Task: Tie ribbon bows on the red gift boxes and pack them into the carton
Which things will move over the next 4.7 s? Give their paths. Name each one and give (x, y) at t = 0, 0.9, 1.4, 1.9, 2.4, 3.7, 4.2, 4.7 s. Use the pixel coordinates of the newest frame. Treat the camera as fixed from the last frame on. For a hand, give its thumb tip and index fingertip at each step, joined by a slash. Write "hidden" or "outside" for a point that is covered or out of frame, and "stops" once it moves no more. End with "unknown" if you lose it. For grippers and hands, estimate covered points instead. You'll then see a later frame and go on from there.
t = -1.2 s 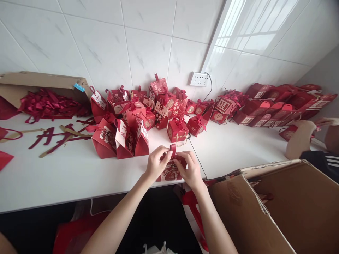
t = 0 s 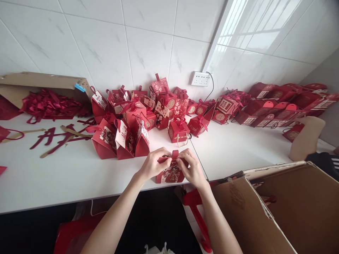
red triangular gift box with couple illustration: (171, 170) (184, 165) (182, 160) (191, 163) hidden hidden hidden hidden
left hand: (171, 158)/(172, 160) (172, 180)/(165, 157) (186, 178)/(169, 154) (172, 153)/(174, 147) (266, 218)/(270, 201) (260, 223)/(254, 209) (241, 197)/(245, 188) (144, 142)/(144, 137)
right hand: (178, 159)/(176, 161) (207, 157)/(205, 156) (199, 162)/(194, 157) (214, 173)/(208, 168) unknown

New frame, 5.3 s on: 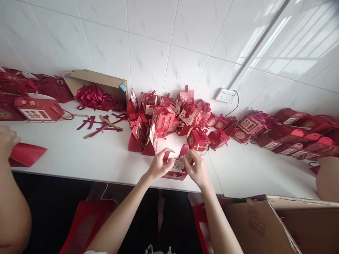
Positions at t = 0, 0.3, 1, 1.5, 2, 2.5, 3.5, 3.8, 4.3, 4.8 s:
left hand: (174, 159)/(175, 156) (183, 151)/(180, 150) (178, 155)/(185, 149) (156, 148)/(162, 147) (178, 155)/(184, 148) (178, 156)/(177, 148) (177, 156)/(177, 151) (179, 155)/(178, 152) (178, 155)/(178, 151) (175, 161)/(173, 147)

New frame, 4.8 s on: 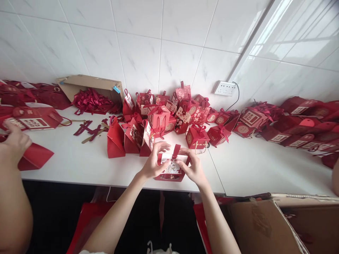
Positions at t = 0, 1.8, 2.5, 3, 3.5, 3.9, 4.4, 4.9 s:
red triangular gift box with white tag and cartoon couple: (147, 140) (147, 140) (147, 140) (161, 165) (170, 165) (169, 168) stops
left hand: (170, 161)/(167, 147) outside (174, 148)/(172, 140) (148, 158)/(150, 158) (162, 157)/(161, 160) (172, 149)/(171, 148) (171, 152)/(178, 150) (170, 154)/(178, 148)

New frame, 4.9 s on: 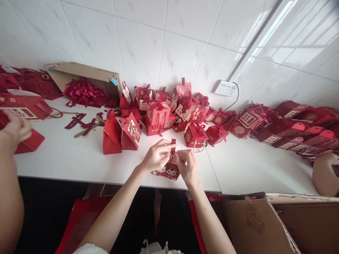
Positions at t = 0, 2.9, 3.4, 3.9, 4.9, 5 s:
red triangular gift box with printed picture: (131, 133) (131, 133) (131, 133) (134, 136) (168, 164) (168, 164)
left hand: (170, 152)/(178, 146) (284, 245)/(282, 230) (189, 154)/(189, 146) (130, 133)/(128, 132) (171, 147)/(169, 145) (171, 150)/(167, 147)

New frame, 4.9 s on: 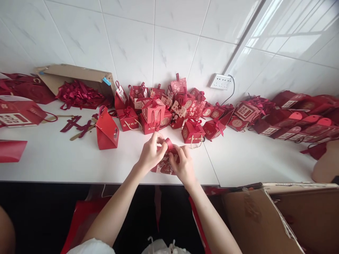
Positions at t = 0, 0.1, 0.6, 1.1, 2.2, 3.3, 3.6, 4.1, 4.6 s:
left hand: (166, 144)/(164, 142) (166, 148)/(162, 145) (172, 144)/(172, 148) (171, 146)/(171, 147) (118, 144)/(123, 142) (169, 148)/(176, 142) stops
right hand: (172, 153)/(171, 145) (171, 153)/(171, 146) (172, 152)/(172, 149) (172, 154)/(173, 146) (174, 153)/(172, 151) stops

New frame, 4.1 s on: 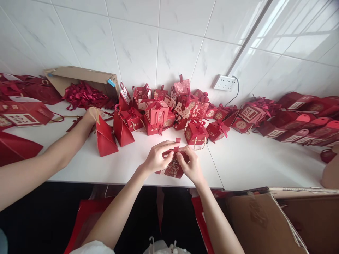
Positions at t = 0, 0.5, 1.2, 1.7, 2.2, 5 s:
red triangular gift box with printed picture: (172, 164) (172, 164) (173, 165) (192, 164) (205, 171) hidden
plain red triangular gift box with window: (122, 130) (122, 130) (122, 130) (122, 130) (122, 130) (132, 144)
left hand: (172, 151)/(181, 146) (172, 152)/(181, 145) (172, 151)/(182, 145) (181, 177)/(173, 147) (202, 159)/(195, 148) (104, 142)/(107, 138)
right hand: (178, 153)/(176, 153) (178, 153)/(177, 154) (177, 153)/(177, 155) (215, 160)/(210, 157) (223, 167)/(213, 164) (189, 181)/(189, 175)

